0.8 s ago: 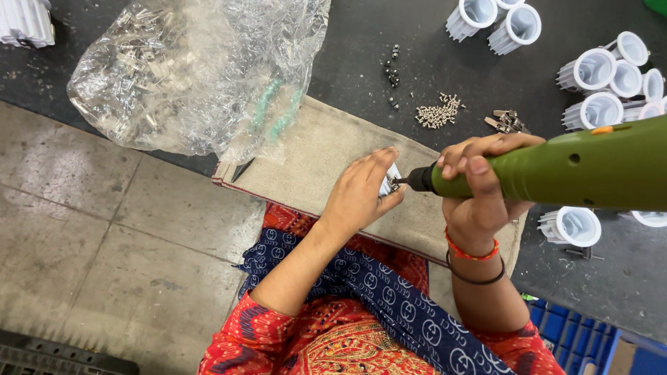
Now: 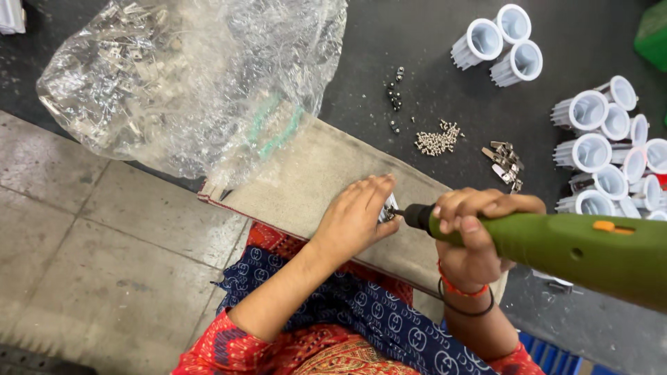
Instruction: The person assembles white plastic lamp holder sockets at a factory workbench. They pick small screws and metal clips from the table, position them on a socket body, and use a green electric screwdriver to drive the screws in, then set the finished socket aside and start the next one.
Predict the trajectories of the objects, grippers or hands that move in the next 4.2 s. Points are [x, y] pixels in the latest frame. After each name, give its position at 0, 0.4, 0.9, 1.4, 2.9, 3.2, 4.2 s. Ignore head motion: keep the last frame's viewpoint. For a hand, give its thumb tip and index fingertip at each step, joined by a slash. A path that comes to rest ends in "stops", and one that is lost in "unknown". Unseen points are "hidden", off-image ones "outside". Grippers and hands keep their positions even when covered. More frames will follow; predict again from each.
green electric screwdriver: [552, 246] [566, 234] outside outside stops
white plastic lamp socket: [387, 208] [386, 206] [377, 206] [381, 223] [570, 74] [585, 80] [585, 80]
white plastic lamp socket: [552, 278] [552, 278] [552, 278] [552, 278] [552, 278] [552, 278] [364, 203]
left hand: [396, 221]/[390, 178] [394, 220]/[387, 177] [377, 218]/[374, 172] [370, 234]/[373, 183] [348, 212]/[348, 198] [352, 217]/[350, 201] [377, 215]/[368, 174]
right hand: [469, 215]/[495, 210] [460, 210]/[484, 201] [445, 196]/[467, 168] [375, 233]/[389, 224] [538, 70]/[555, 70] [535, 232]/[539, 226] [451, 194]/[441, 184]

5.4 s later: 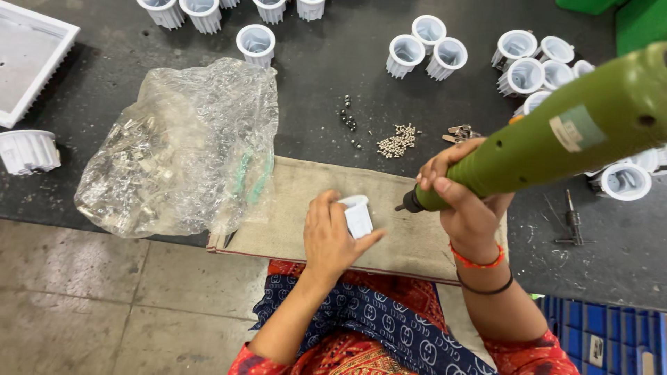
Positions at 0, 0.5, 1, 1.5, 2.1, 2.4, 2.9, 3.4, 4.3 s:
green electric screwdriver: [542, 141] [509, 174] [494, 177] [527, 120] [514, 146] [519, 152] [500, 160] [450, 124] [422, 64]
white plastic lamp socket: [355, 216] [356, 216] [359, 217] [341, 210] [365, 216] [365, 207] [366, 209] [352, 206] [351, 206]
left hand: [382, 228]/[345, 202] [374, 226]/[347, 203] [376, 228]/[350, 205] [373, 237]/[342, 215] [356, 232]/[342, 199] [365, 210]/[354, 181] [365, 200]/[361, 181] [353, 202]/[345, 179] [369, 214]/[341, 177]
right hand: [442, 182]/[455, 158] [413, 195]/[425, 176] [394, 194]/[410, 177] [416, 170]/[437, 141] [411, 178]/[426, 161] [412, 179]/[428, 160] [406, 183]/[423, 165] [386, 179]/[395, 158] [476, 159]/[486, 147]

